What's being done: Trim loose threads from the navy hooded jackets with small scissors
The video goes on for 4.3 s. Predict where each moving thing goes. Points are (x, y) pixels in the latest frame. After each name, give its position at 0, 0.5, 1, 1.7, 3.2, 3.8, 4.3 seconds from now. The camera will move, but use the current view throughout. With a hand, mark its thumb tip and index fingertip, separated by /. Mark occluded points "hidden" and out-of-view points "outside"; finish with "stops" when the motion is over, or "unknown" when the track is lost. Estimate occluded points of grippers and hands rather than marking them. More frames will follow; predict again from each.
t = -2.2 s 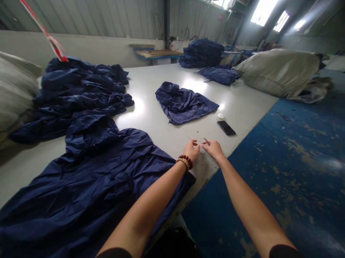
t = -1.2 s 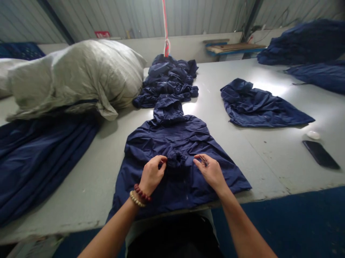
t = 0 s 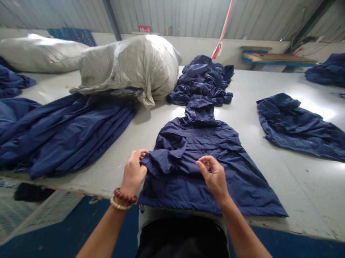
navy hooded jacket: (202, 161) (202, 162) (202, 158) (207, 160) (210, 156) stops
small thread scissors: (208, 167) (200, 145) (212, 143) (237, 164) (235, 171) (235, 166) (234, 162)
left hand: (144, 164)/(151, 154) (182, 172)/(185, 158) (178, 152)/(171, 142) (205, 174)/(205, 167) (199, 162)/(201, 165) (198, 158)/(205, 150) (196, 152)/(203, 157)
right hand: (197, 162)/(198, 163) (192, 145)/(194, 139) (207, 144)/(206, 144) (227, 159)/(227, 159) (229, 173)/(227, 173) (231, 163)/(235, 162) (230, 160)/(232, 169)

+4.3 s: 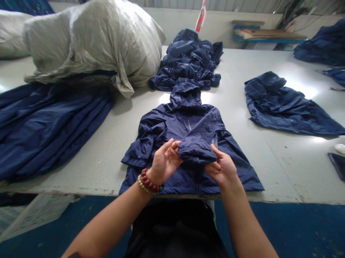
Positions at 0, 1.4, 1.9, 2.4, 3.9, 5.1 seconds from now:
small thread scissors: (215, 146) (215, 151) (220, 153) (272, 144) (208, 124) (212, 122)
left hand: (174, 139)/(182, 144) (181, 151)/(186, 140) (184, 158)/(185, 152) (179, 167)/(178, 146) (169, 130)/(167, 128) (181, 125)/(179, 125)
right hand: (210, 145)/(213, 153) (209, 147)/(212, 149) (210, 152)/(216, 159) (272, 140)/(258, 144) (204, 128)/(212, 131) (204, 122)/(206, 124)

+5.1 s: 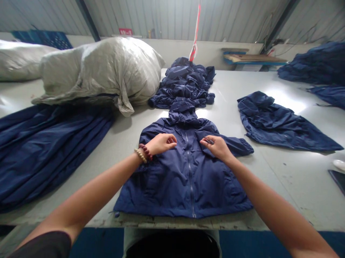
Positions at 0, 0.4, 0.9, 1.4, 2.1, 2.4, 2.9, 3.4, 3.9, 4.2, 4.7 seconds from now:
navy hooded jacket: (188, 161) (187, 156) (188, 153) (188, 158) (188, 160) (187, 160) (188, 161) (189, 163) (189, 164) (189, 165) (190, 168)
small thread scissors: (209, 141) (197, 117) (208, 123) (207, 132) (205, 132) (205, 132) (199, 138) (192, 145) (192, 146) (192, 146) (192, 142)
left hand: (178, 145)/(176, 144) (184, 117)/(180, 122) (178, 124)/(178, 123) (176, 136)/(175, 135) (187, 143)/(188, 141) (183, 140)/(185, 141) (183, 140)/(183, 141) (184, 142)/(184, 143) (184, 143)/(184, 145) (184, 143)/(184, 145) (186, 141)/(185, 143)
right hand: (201, 142)/(202, 142) (191, 117)/(196, 122) (200, 120)/(203, 126) (202, 131)/(204, 138) (199, 131)/(202, 138) (199, 131)/(201, 138) (197, 139)/(198, 137) (190, 145)/(190, 143) (190, 146)/(189, 145) (190, 146)/(189, 146) (187, 142)/(186, 145)

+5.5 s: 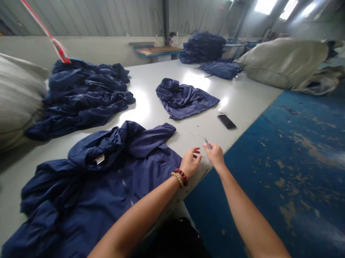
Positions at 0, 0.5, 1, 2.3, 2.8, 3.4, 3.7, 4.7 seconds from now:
navy hooded jacket: (111, 183) (111, 183) (111, 183) (83, 205) (94, 212) (102, 208) (106, 207) (94, 215)
small thread scissors: (208, 144) (210, 150) (140, 158) (124, 136) (132, 140) (125, 144) (123, 145) (134, 162)
left hand: (201, 157)/(201, 150) (173, 180)/(177, 177) (110, 217)/(105, 196) outside (12, 215)/(13, 217) (2, 214)/(16, 200) (2, 209)/(16, 195) (9, 244)/outside
right hand: (204, 145)/(204, 146) (205, 148)/(206, 150) (129, 159)/(135, 160) (112, 144)/(129, 146) (120, 144)/(135, 146) (122, 141)/(123, 145) (119, 141)/(118, 140) (124, 166)/(127, 167)

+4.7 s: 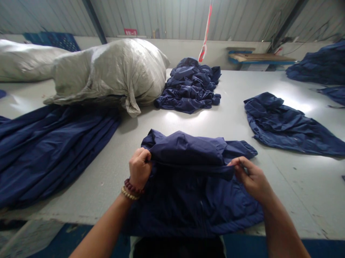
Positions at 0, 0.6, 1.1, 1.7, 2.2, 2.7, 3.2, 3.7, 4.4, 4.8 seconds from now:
navy hooded jacket: (193, 183) (197, 183) (195, 184) (192, 187) (193, 189) (195, 212) (191, 202) (191, 156) (191, 162) (191, 155)
small thread scissors: (244, 168) (220, 169) (213, 184) (216, 149) (234, 193) (249, 240) (227, 190) (214, 142) (216, 167) (220, 127)
left hand: (151, 161)/(150, 163) (177, 175)/(179, 161) (176, 193)/(184, 183) (168, 142)/(165, 140) (156, 184)/(155, 186) (159, 232)/(162, 237) (173, 193)/(174, 175) (175, 133)/(176, 134) (173, 154)/(172, 158) (175, 127)/(174, 125)
right hand: (233, 165)/(230, 167) (210, 174)/(208, 161) (207, 191)/(203, 180) (211, 156)/(209, 145) (239, 189)/(230, 185) (242, 222)/(235, 220) (223, 195)/(220, 172) (213, 140)/(216, 136) (218, 163)/(214, 159) (214, 131)/(217, 131)

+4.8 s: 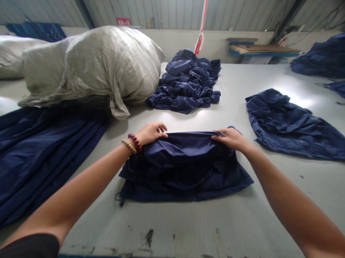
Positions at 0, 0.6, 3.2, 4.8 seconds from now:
navy hooded jacket: (186, 165) (183, 164) (191, 172) (186, 169)
small thread scissors: (219, 133) (201, 170) (306, 107) (219, 135)
left hand: (166, 134)/(166, 132) (168, 144)/(169, 144) (221, 147)/(217, 139) (151, 132)/(151, 131)
right hand: (212, 138)/(215, 137) (198, 183)/(188, 158) (298, 97)/(294, 103) (219, 134)/(221, 138)

